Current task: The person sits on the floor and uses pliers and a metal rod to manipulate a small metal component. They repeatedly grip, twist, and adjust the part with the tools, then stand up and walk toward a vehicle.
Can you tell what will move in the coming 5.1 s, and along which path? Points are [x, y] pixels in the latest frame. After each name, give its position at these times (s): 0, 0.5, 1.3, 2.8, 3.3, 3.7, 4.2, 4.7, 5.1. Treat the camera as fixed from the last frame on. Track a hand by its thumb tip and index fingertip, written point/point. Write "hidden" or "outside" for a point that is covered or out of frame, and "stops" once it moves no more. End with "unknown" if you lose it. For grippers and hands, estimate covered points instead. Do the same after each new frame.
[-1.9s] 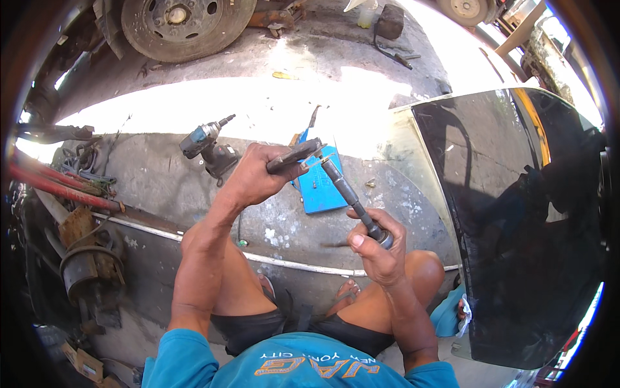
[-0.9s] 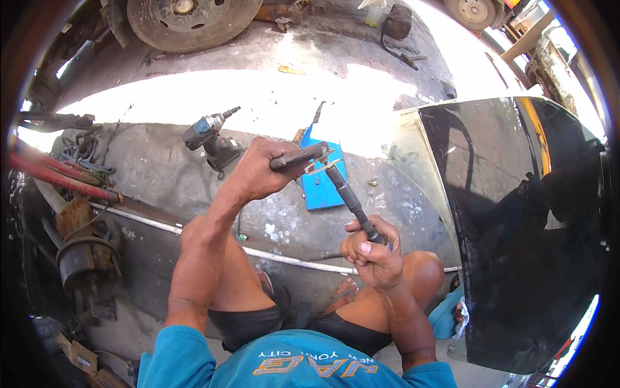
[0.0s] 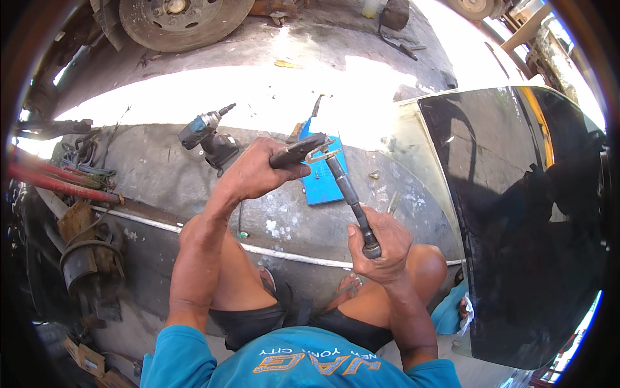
locking pliers: [292, 153] [287, 155] [294, 154] [280, 172] [278, 168] [276, 168] [278, 169] [276, 169] [286, 173]
ratchet wrench with socket extension: [358, 213] [356, 219] [353, 215] [347, 235] [345, 231] [344, 230] [345, 232] [344, 231] [354, 231]
small metal bracket with bolt: [324, 153] [311, 164] [321, 158] [299, 195] [296, 192] [294, 191] [296, 194] [295, 193] [313, 205]
left hand: [303, 170]/[296, 167] [298, 167]/[299, 160] [304, 165]/[300, 157] [305, 181]/[301, 155] [303, 175]/[297, 151] stops
right hand: [353, 232]/[359, 210] [350, 236]/[352, 215] [347, 242]/[346, 224] [340, 244]/[343, 235] [339, 235]/[345, 227] [334, 250]/[335, 239] [337, 250]/[336, 239] [341, 254]/[335, 244] [340, 243]/[343, 232]

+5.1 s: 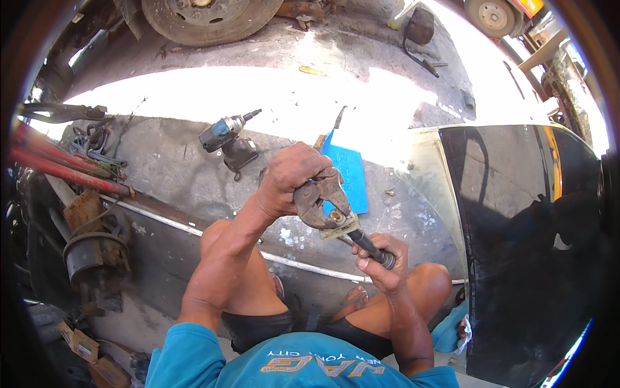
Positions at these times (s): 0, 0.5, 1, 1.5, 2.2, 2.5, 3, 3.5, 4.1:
locking pliers: [316, 192] [324, 212] [319, 209] [324, 217] [325, 217] [324, 208] [339, 210] [336, 213] [334, 224]
ratchet wrench with socket extension: [374, 252] [373, 256] [382, 247] [372, 248] [374, 243] [380, 239] [384, 227] [326, 254] [373, 234]
small metal bracket with bolt: [339, 226] [352, 252] [349, 249] [350, 260] [352, 256] [357, 242] [377, 234] [372, 240] [360, 259]
left hand: [331, 194]/[330, 171] [332, 201]/[337, 181] [328, 198]/[331, 177] [332, 202]/[337, 184] [333, 202]/[336, 183] [331, 194]/[332, 176] [340, 197]/[337, 179] [340, 199]/[338, 180] [342, 202]/[338, 192]
right hand: [360, 263]/[364, 253] [376, 267]/[368, 259] [356, 250]/[367, 240] [368, 265]/[358, 250] [356, 257]/[363, 244] [357, 241]/[368, 234] [366, 224]/[376, 220] [376, 236]/[365, 214] [360, 246]/[353, 222]

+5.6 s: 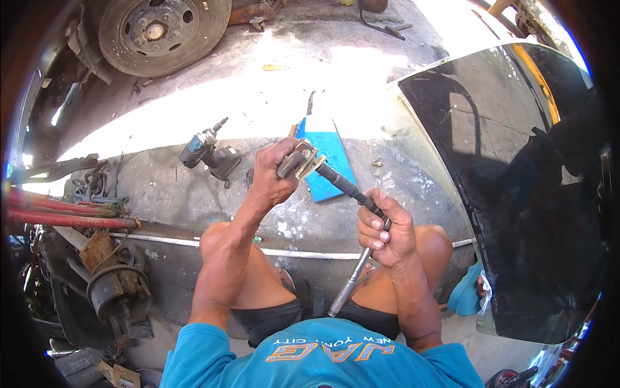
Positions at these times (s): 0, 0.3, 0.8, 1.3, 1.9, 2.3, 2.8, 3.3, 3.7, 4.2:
locking pliers: [294, 160] [279, 143] [292, 154] [286, 152] [290, 159] [287, 158] [286, 152] [293, 159] [295, 166] [283, 156]
ratchet wrench with socket extension: [371, 206] [378, 197] [364, 194] [371, 199] [370, 204] [360, 186] [374, 169] [364, 172] [358, 174] [359, 194]
small metal bracket with bolt: [310, 164] [282, 122] [298, 125] [292, 127] [268, 120] [263, 116] [263, 121] [305, 150] [313, 166] [296, 148]
left hand: [307, 155]/[306, 151] [306, 145]/[302, 149] [317, 155]/[311, 162] [312, 149]/[307, 158] [313, 148]/[320, 150] [308, 147]/[310, 149] [317, 152]/[310, 144] [334, 170]/[318, 156] [329, 179]/[315, 156] [318, 174]/[309, 158]
right hand: [384, 188]/[367, 196] [402, 201]/[376, 171] [377, 209]/[363, 173] [390, 209]/[366, 184] [414, 197]/[366, 190] [373, 207]/[366, 157] [389, 178]/[381, 176] [383, 173]/[368, 178] [378, 174]/[361, 176] [378, 175]/[345, 181]

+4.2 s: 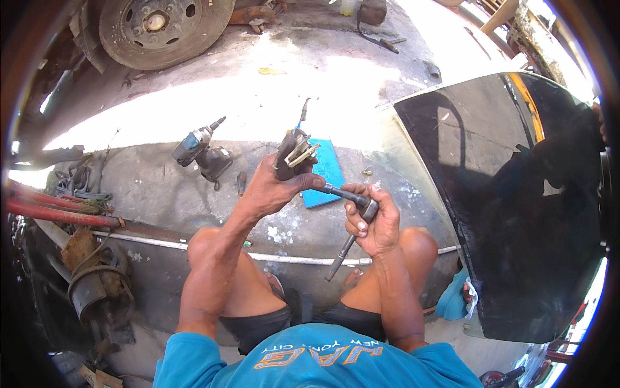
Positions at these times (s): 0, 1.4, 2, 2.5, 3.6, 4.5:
locking pliers: [288, 160] [290, 164] [302, 161] [292, 170] stops
ratchet wrench with socket extension: [358, 201] [369, 210] [369, 211] [349, 223] [335, 227] [318, 235]
small metal bracket with bolt: [301, 152] [305, 168] [324, 156] [312, 176] stops
left hand: [322, 179]/[313, 163] [303, 162]/[303, 150] [319, 170]/[313, 164] [303, 176]/[310, 163] [289, 179]/[292, 168] [291, 180]/[292, 163]
right hand: [378, 183]/[346, 187] [377, 199]/[356, 195] [361, 223]/[365, 194] [346, 244]/[339, 204] [331, 260]/[314, 222] [309, 244]/[310, 220]

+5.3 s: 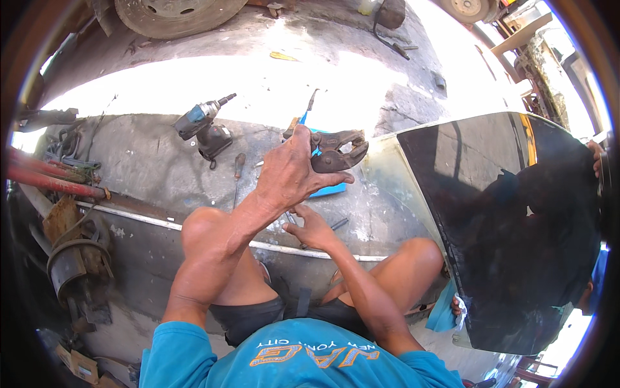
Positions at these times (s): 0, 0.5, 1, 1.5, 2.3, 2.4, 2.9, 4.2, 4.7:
locking pliers: [326, 155] [346, 169] [322, 175] [322, 175] [327, 186] [326, 187] [326, 186] [342, 176] [345, 178]
ratchet wrench with socket extension: [332, 228] [309, 243] stops
small metal bracket with bolt: [359, 144] [365, 116] [325, 134] [321, 137] [317, 144] [316, 144] [319, 142] [325, 126] [334, 131]
left hand: [347, 180]/[306, 144] [316, 122]/[332, 120] [307, 120]/[335, 123] [306, 124]/[336, 126] [304, 129]/[334, 132] [305, 129]/[335, 135] [308, 125]/[341, 135] [314, 117]/[327, 122] [323, 125]/[338, 125]
right hand: [287, 229]/[293, 203] [327, 221]/[321, 206] [314, 234]/[313, 231] [307, 234]/[308, 238] [322, 243]/[297, 206] [322, 249]/[295, 207] [326, 247]/[293, 204] [339, 223]/[351, 176] [347, 216]/[368, 170]

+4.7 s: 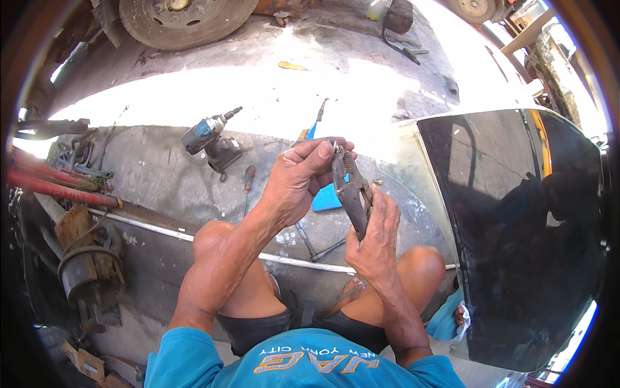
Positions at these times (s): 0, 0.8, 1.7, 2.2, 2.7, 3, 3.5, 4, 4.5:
locking pliers: [352, 194] [351, 197] [356, 193] [352, 189] [354, 177] [365, 177] [366, 179] [372, 182] [368, 189]
small metal bracket with bolt: [337, 148] [337, 157] [339, 155] [336, 155] [339, 138] [358, 133] [354, 136] [364, 135] [350, 135]
left hand: [325, 144]/[342, 142] [324, 153]/[343, 143] [334, 158]/[344, 144] [378, 200]/[353, 184] [378, 181]/[355, 170] [390, 183]/[361, 166] [393, 188]/[366, 177] [401, 202]/[379, 175] [357, 140]/[366, 132]
right hand: [354, 232]/[376, 186] [367, 227]/[382, 184] [358, 227]/[369, 193] [341, 227]/[344, 205] [338, 227]/[342, 209] [344, 226]/[347, 202] [350, 217]/[359, 193] [356, 212]/[367, 194] [365, 219]/[379, 205]

